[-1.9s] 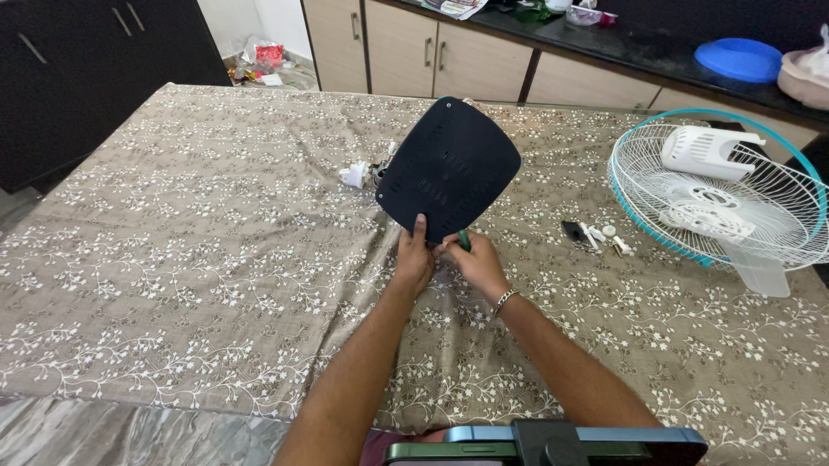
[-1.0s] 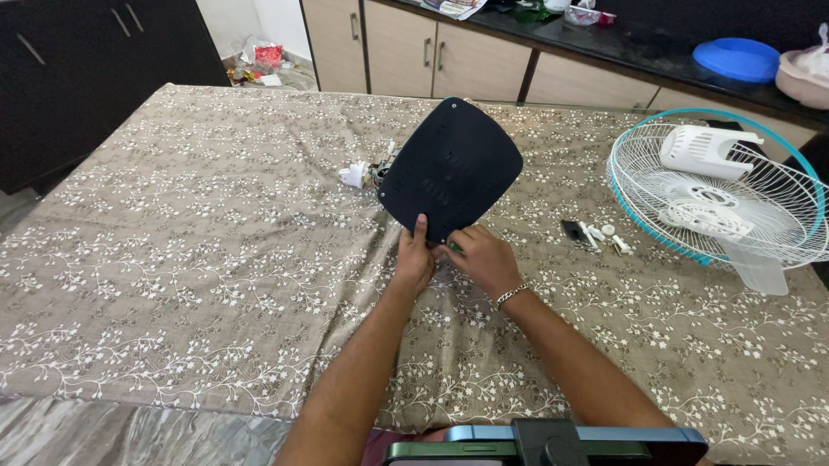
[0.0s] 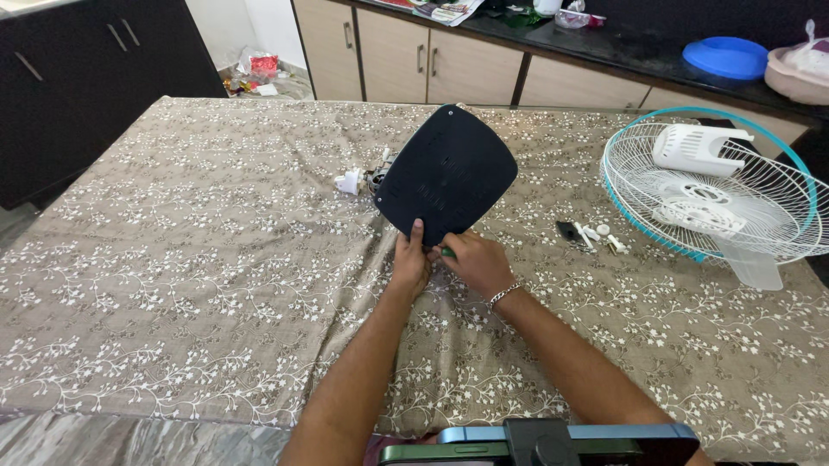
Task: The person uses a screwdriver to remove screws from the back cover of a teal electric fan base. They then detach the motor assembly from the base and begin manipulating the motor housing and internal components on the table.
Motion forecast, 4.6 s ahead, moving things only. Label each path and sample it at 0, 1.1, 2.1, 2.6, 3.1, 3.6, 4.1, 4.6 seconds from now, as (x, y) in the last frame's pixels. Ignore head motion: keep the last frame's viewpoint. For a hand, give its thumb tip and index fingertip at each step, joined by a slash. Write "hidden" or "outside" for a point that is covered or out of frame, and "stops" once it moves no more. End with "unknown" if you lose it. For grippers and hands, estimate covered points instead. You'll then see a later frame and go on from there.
green-handled screwdriver: (446, 251) (455, 252) (479, 241) (467, 255) (466, 260) (462, 259) hidden hidden
left hand: (416, 221)/(423, 219) (416, 222)/(421, 218) (435, 229)/(427, 218) stops
right hand: (436, 253)/(448, 246) (447, 256)/(442, 244) (479, 223)/(474, 238) (458, 258)/(467, 256) (454, 262)/(463, 255) (451, 260)/(461, 252) (438, 260)/(440, 247) (448, 268)/(434, 252)

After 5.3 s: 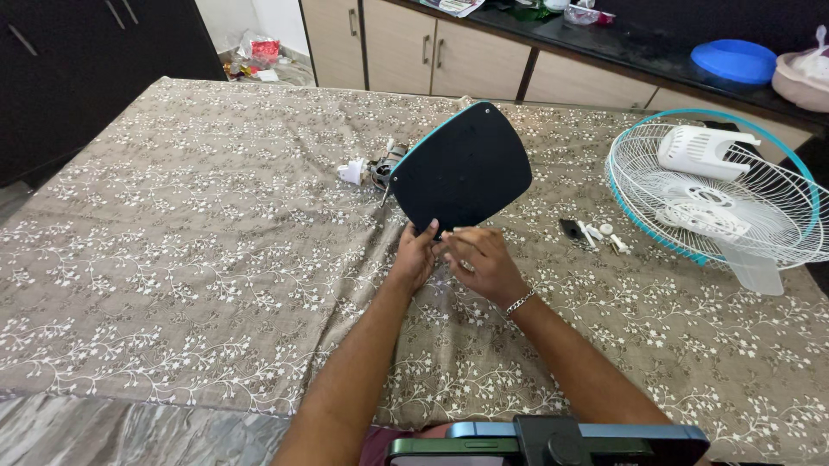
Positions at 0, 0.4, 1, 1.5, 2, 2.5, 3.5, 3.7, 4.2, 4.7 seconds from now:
teal fan base with black bottom cover: (460, 168) (460, 170) (461, 171) (462, 171) (461, 174) (458, 184) (457, 206) (463, 207) (472, 199) (442, 197)
green-handled screwdriver: (449, 241) hidden hidden hidden (452, 245) (563, 234) (573, 262) (552, 250) (551, 246) (549, 241)
left hand: (434, 221)/(433, 213) (434, 223)/(432, 213) (433, 222)/(432, 213) (435, 223)/(434, 214) (433, 223)/(432, 214) (420, 223)/(423, 216) (422, 238)/(401, 226) (421, 230)/(409, 227) (454, 232)/(443, 220) (479, 232)/(481, 230)
right hand: (450, 260)/(448, 240) (448, 262)/(444, 246) (448, 265)/(434, 249) (448, 266)/(436, 254) (440, 262)/(450, 242) (559, 227)/(557, 227) (562, 267)/(564, 274) (541, 252)/(533, 249) (515, 237)/(511, 238) (529, 237)/(531, 239)

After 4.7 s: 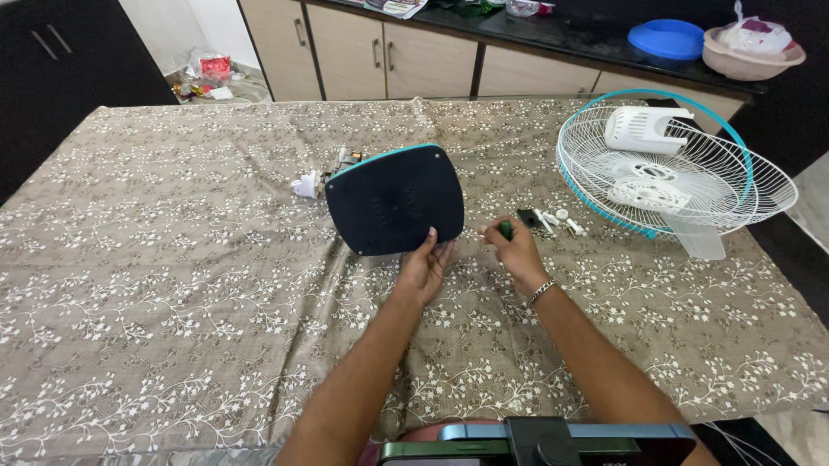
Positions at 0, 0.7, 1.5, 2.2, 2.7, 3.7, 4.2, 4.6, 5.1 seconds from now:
green-handled screwdriver: (504, 232) (482, 234) (478, 238) (473, 240) (491, 238) (482, 254) (482, 252) (477, 247) (474, 242)
right hand: (484, 229)/(487, 231) (466, 233)/(461, 228) (461, 240)/(463, 223) (458, 241)/(459, 232) (490, 212)/(484, 219) (471, 257)/(481, 246) (470, 256)/(480, 248) (463, 248)/(475, 239) (465, 247)/(468, 237)

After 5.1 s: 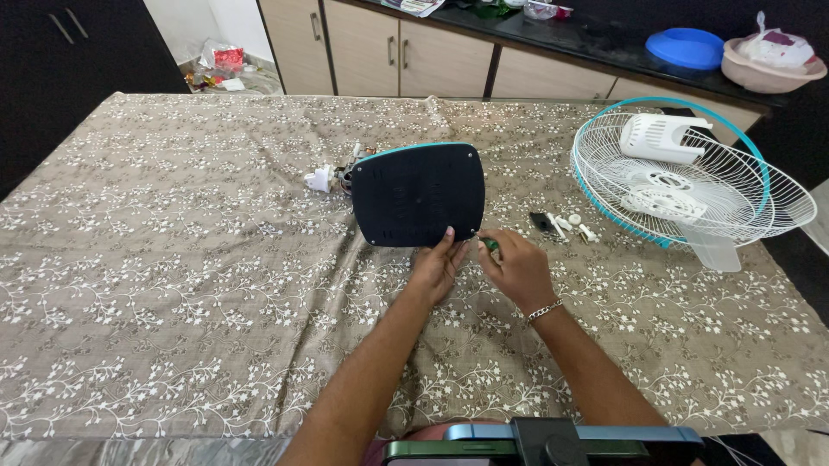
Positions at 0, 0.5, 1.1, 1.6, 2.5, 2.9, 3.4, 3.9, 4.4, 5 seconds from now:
green-handled screwdriver: (488, 242) hidden hidden hidden (488, 242) (483, 243) (485, 240) hidden hidden (527, 243)
right hand: (479, 247)/(482, 237) (483, 253)/(473, 238) (485, 255)/(478, 240) (481, 252)/(477, 240) (485, 254)/(480, 243) (483, 259)/(478, 249) (481, 261)/(474, 251) (488, 260)/(483, 248) (483, 258)/(481, 250) (526, 232)/(526, 222)

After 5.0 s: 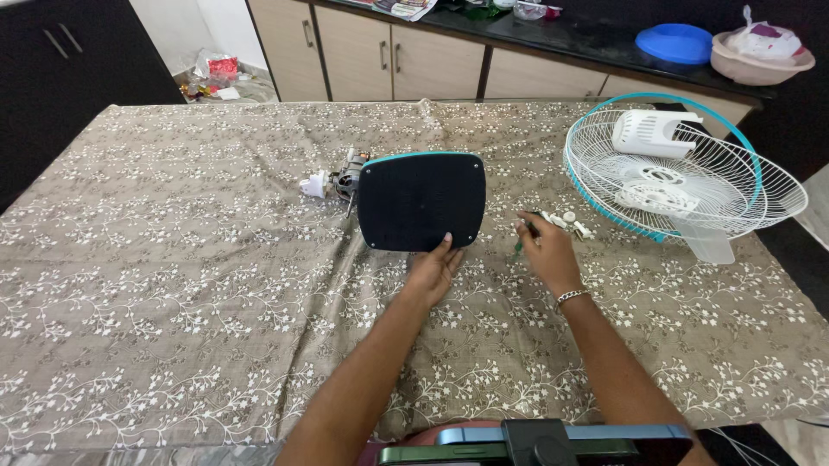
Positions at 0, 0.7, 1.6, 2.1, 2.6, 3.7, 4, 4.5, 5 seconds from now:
teal fan base with black bottom cover: (421, 201) (409, 215) (392, 230) (325, 264) (264, 260) stops
green-handled screwdriver: (521, 241) (542, 259) stops
metal fan motor assembly with white bracket: (339, 183) (339, 183) (339, 183) (339, 183) (339, 183) (347, 165) (345, 162) (383, 165) (441, 225)
left hand: (450, 236)/(449, 232) (433, 232)/(456, 246) (322, 195)/(324, 197) (257, 200)/(271, 225) (214, 164)/(191, 167) (368, 176)/(331, 161) (365, 173)/(328, 159) (384, 191)/(371, 154) (425, 250)/(444, 208)
right hand: (520, 230)/(520, 220) (523, 254)/(540, 243) (436, 259)/(447, 226) (400, 315)/(390, 296) (438, 279)/(432, 269) (466, 271)/(461, 263) (470, 267)/(466, 263) (471, 259)/(469, 254) (465, 257)/(482, 217)

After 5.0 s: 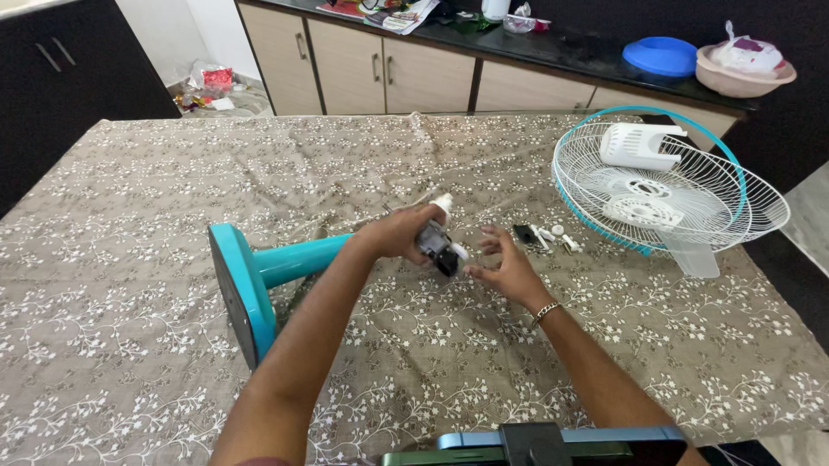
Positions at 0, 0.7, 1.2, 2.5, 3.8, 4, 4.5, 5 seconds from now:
teal fan base with black bottom cover: (256, 282) (256, 282) (269, 276) (293, 248) (293, 248) (290, 249) (295, 243) (283, 255)
metal fan motor assembly with white bracket: (437, 243) (452, 257) (453, 263) (477, 280) (468, 284) (469, 279) (485, 265) (488, 262)
left hand: (424, 263)/(444, 221) (413, 263)/(410, 201) (386, 267)/(358, 234) (442, 238)/(446, 229) (431, 277)/(439, 261) (383, 252)/(363, 246) (351, 234)/(339, 233) (346, 239)/(333, 239)
right hand: (464, 271)/(483, 230) (449, 272)/(477, 221) (435, 278)/(438, 251) (473, 275)/(483, 256) (451, 285)/(462, 260) (456, 269)/(466, 248) (419, 293)/(425, 247) (422, 263)/(417, 248)

